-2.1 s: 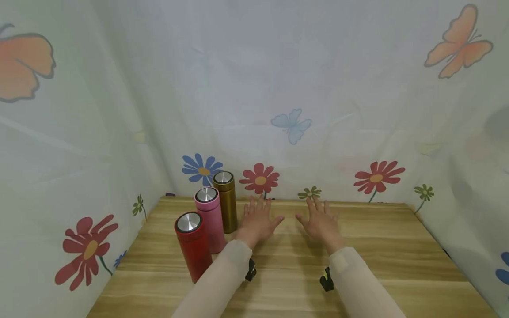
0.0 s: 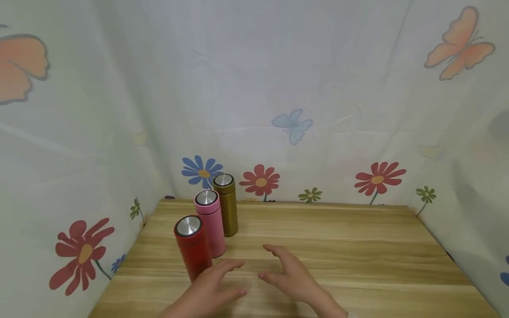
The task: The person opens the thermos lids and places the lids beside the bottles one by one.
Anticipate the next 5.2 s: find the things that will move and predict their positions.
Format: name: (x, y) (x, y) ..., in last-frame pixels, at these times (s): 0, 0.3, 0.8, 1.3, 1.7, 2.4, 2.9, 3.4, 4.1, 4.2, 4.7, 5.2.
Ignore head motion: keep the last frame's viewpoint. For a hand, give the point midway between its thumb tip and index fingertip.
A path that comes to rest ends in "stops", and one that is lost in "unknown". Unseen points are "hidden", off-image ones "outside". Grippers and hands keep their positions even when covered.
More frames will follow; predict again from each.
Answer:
red thermos bottle: (196, 256) (196, 256) (196, 256) (196, 256) (197, 258) (197, 257) (203, 255) (215, 255) (234, 251) (237, 249) (252, 243) (264, 240)
red thermos lid with silver top: (189, 229) (189, 229) (189, 229) (189, 229) (189, 230) (189, 228) (195, 226) (210, 225) (233, 222) (236, 221) (251, 215) (265, 212)
left hand: (243, 272) (230, 282) (202, 288) (191, 270) (198, 256) (199, 253) (203, 252) (214, 252) (232, 248) (235, 247) (250, 242) (261, 238)
right hand: (256, 254) (241, 259) (221, 265) (210, 264) (206, 265) (206, 260) (211, 258) (218, 256) (235, 251) (238, 250) (252, 243) (265, 241)

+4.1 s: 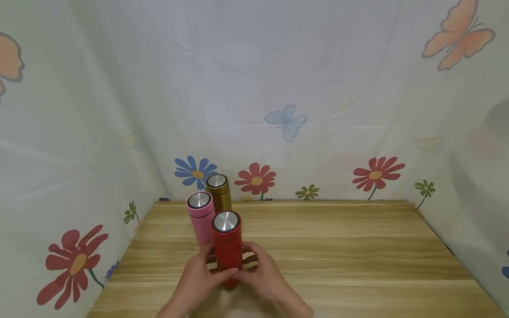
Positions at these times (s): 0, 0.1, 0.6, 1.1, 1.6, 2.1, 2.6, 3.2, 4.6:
red thermos bottle: (229, 254) (232, 253) (248, 246) (260, 242) (272, 240) (281, 238) (286, 237) (288, 237) (287, 245)
red thermos lid with silver top: (227, 225) (230, 224) (246, 217) (260, 213) (272, 212) (283, 210) (288, 209) (290, 210) (289, 218)
left hand: (228, 251) (230, 250) (246, 244) (257, 240) (268, 238) (277, 236) (282, 235) (283, 236) (288, 240)
right hand: (230, 254) (233, 252) (248, 245) (261, 242) (272, 241) (281, 240) (286, 238) (287, 239) (281, 250)

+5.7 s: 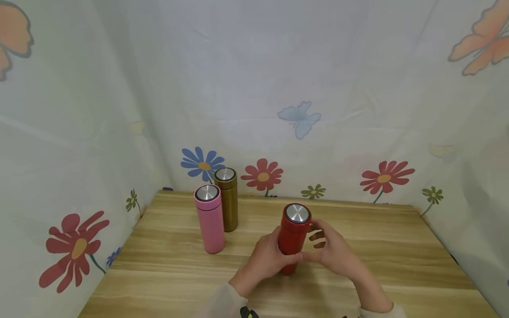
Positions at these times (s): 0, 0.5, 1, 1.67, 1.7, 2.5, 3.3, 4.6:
right hand: (295, 234) (292, 218) (286, 213) stops

